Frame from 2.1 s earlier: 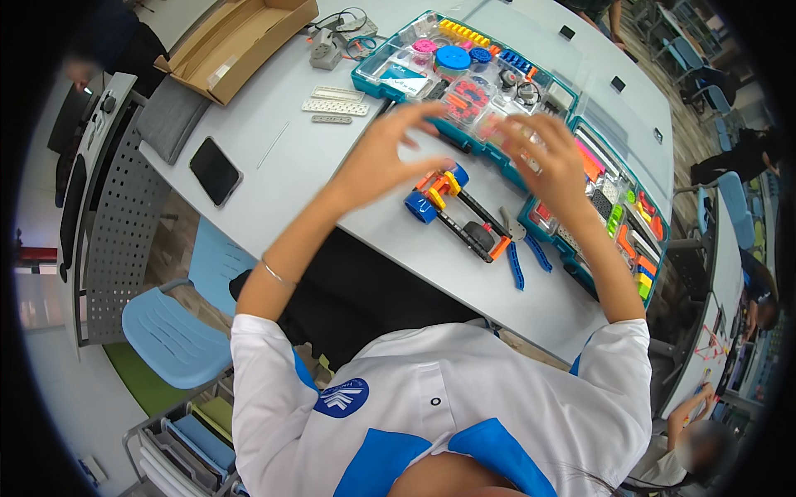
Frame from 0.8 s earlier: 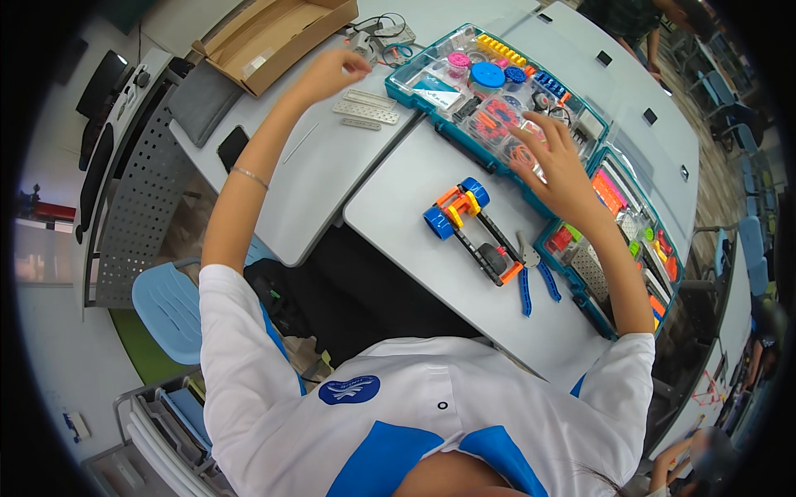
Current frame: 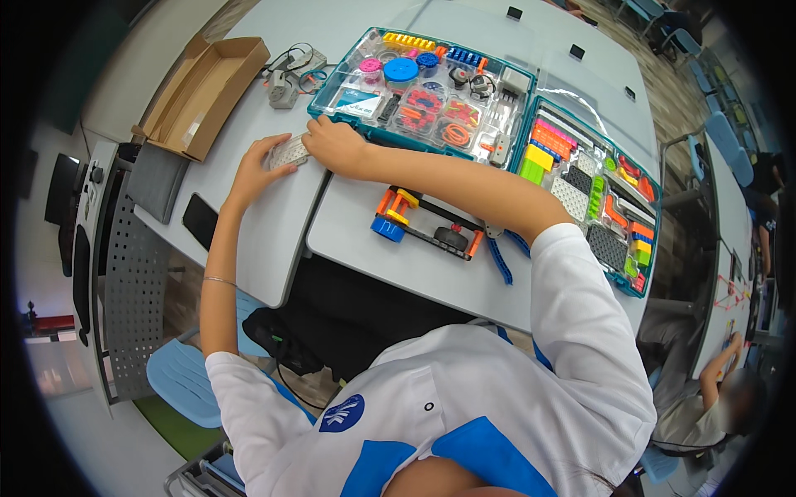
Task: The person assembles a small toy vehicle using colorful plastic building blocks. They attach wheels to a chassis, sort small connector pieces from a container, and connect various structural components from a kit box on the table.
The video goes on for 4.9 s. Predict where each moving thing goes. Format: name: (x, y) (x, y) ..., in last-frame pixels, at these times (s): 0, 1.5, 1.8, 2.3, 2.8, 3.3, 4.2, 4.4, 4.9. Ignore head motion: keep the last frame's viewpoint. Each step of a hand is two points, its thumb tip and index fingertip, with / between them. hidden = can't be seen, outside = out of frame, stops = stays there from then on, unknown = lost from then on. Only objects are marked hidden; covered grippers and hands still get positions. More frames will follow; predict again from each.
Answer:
long light-gray perforated plate: (292, 154) (615, 134) (608, 133) (574, 161) (576, 160) (572, 127) (570, 127) (570, 131) (547, 134)
left hand: (292, 169)/(289, 135) (274, 161)/(268, 147) stops
right hand: (320, 150)/(314, 140) (624, 154)/(625, 146) (616, 158)/(617, 150) (590, 177)/(586, 165) (588, 175)/(589, 160) (589, 138)/(590, 133) (591, 140)/(592, 133) (590, 143)/(591, 137) (564, 149)/(565, 145)

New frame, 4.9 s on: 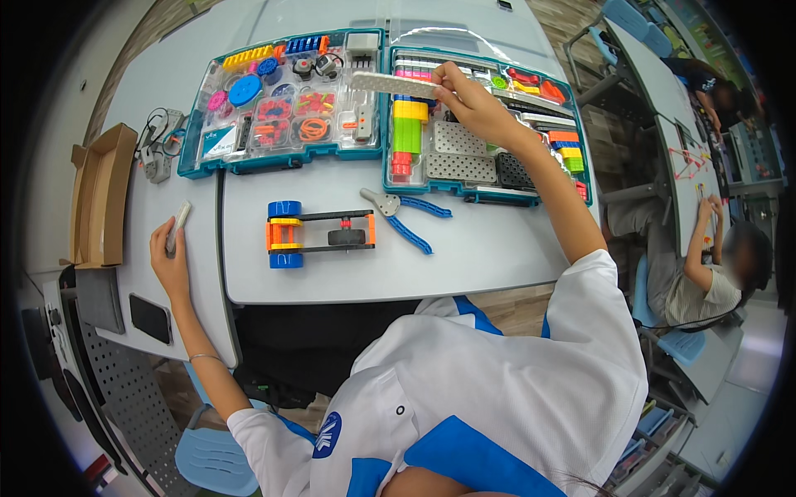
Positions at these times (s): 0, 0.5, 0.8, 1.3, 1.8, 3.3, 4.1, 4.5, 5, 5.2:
long light-gray perforated plate: (398, 86) (385, 201) (390, 206) (383, 173) (410, 120) (541, 118) (544, 127) stops
right hand: (435, 90)/(437, 84) (425, 178)/(415, 169) (429, 182)/(416, 172) (426, 166)/(411, 145) (460, 125)/(449, 107) (549, 128)/(547, 113) (547, 125)/(548, 122) (548, 119)/(549, 123) (551, 123)/(549, 118) (557, 120)/(555, 115)

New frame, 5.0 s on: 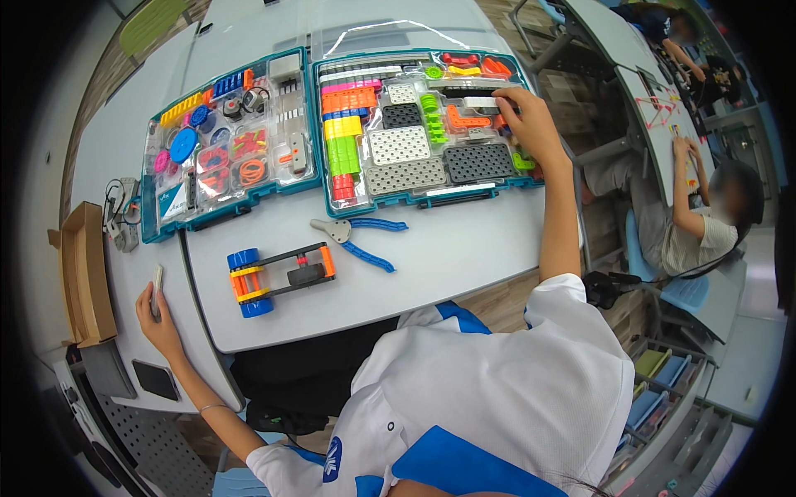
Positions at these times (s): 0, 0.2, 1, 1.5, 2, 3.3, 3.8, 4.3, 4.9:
smooth white plate with end holes: (157, 291) (157, 290) (170, 272) (302, 258) (327, 234) (329, 246) (333, 224) (342, 225) (327, 210)
left hand: (157, 294)/(148, 283) (156, 293)/(149, 284) (176, 282)/(155, 265) (291, 257)/(298, 260) (290, 253)/(297, 256) (207, 273)/(202, 264) (177, 289)/(166, 284) (164, 297)/(156, 286) (169, 293)/(158, 287)
right hand: (500, 101)/(498, 96) (507, 97)/(504, 92) (521, 91)/(518, 86) (352, 260)/(333, 233) (363, 214)/(351, 206) (366, 219)/(344, 222) (366, 200)/(349, 197) (376, 201)/(360, 194) (359, 239)/(338, 204)

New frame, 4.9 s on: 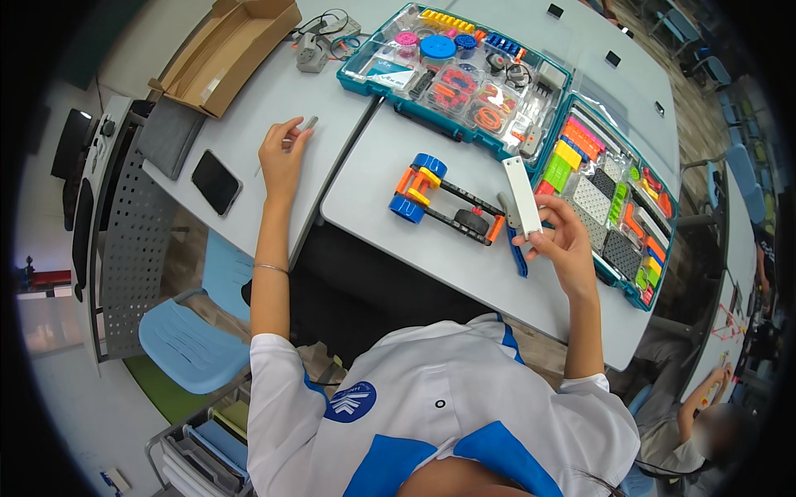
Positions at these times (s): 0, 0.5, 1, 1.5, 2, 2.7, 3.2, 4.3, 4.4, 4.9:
smooth white plate with end holes: (522, 196) (470, 220) (457, 224) (431, 205) (424, 199) (425, 204) (425, 203) (428, 211) (431, 211) (455, 224)
short gray perforated beam: (302, 130) (488, 248) (542, 246) (537, 235) (533, 226) (524, 228) (518, 231) (510, 237) (512, 238) (516, 249)
left hand: (307, 132)/(302, 119) (457, 259)/(459, 243) (487, 264)/(481, 248) (465, 234)/(458, 221) (460, 222)/(452, 217) (465, 229)/(455, 227) (460, 219)/(452, 222) (462, 227)/(457, 229) (468, 230)/(462, 233) (488, 257)/(485, 247)
right hand: (529, 235)/(530, 199) (489, 254)/(485, 235) (510, 257)/(510, 239) (517, 249)/(517, 239) (517, 242)/(517, 235) (508, 245)/(507, 231) (499, 256)/(500, 238) (491, 259)/(491, 245) (492, 257)/(492, 244) (485, 263)/(484, 251)

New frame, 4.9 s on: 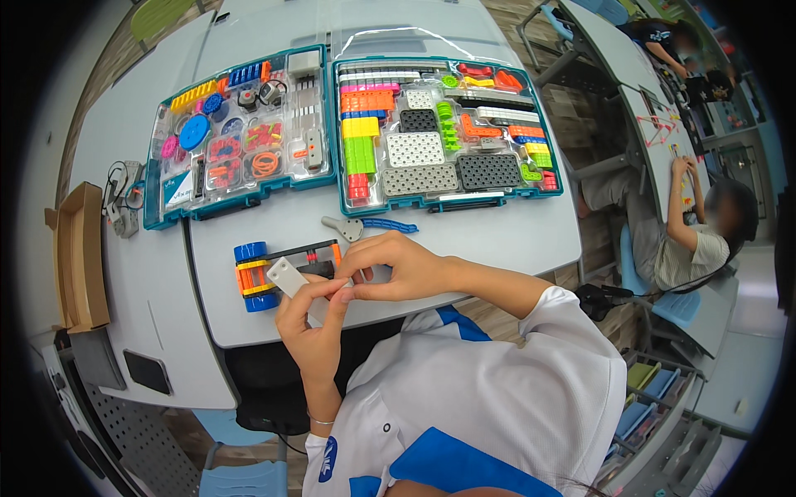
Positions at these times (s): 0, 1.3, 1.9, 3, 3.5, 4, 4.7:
smooth white plate with end holes: (298, 288) (270, 297) (273, 299) (270, 301) (271, 300) (270, 302) (265, 307)
short gray perforated beam: (347, 286) (323, 288) (328, 290) (324, 292) (327, 292) (324, 294) (318, 296)
left hand: (349, 290)/(340, 284) (310, 288)/(306, 286) (310, 289)/(306, 291) (311, 293)/(305, 294) (310, 292)/(307, 292) (307, 293)/(305, 293) (304, 296)/(298, 299)
right hand: (350, 298)/(343, 287) (350, 301)/(339, 287) (365, 206)/(361, 191) (362, 189)/(371, 143) (361, 184)/(377, 138) (361, 173)/(386, 123) (355, 149)/(384, 102)

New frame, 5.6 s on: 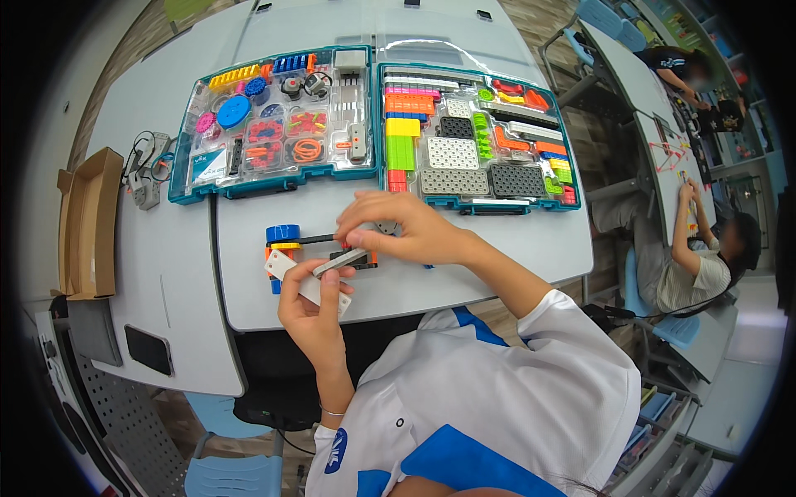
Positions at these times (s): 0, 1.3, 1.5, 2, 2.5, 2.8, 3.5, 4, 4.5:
smooth white plate with end holes: (307, 282) (307, 280) (309, 282) (302, 282) (314, 278) (317, 272) (323, 268) (335, 268) (321, 276)
short gray perforated beam: (340, 261) (347, 243) (348, 249) (342, 254) (332, 271) (336, 264) (331, 261) (371, 255) (329, 259)
left hand: (335, 269)/(327, 261) (331, 265)/(320, 248) (334, 270)/(322, 253) (327, 269)/(315, 256) (321, 270)/(323, 242) (341, 270)/(333, 245) (336, 265)/(269, 233) (362, 270)/(336, 234) (339, 265)/(330, 255)
right hand: (357, 239)/(347, 232) (381, 224)/(371, 214) (375, 246)/(363, 233) (374, 254)/(363, 240) (366, 296)/(362, 276) (365, 298)/(365, 279) (352, 285)/(357, 261) (358, 284)/(362, 266) (358, 295)/(360, 281)

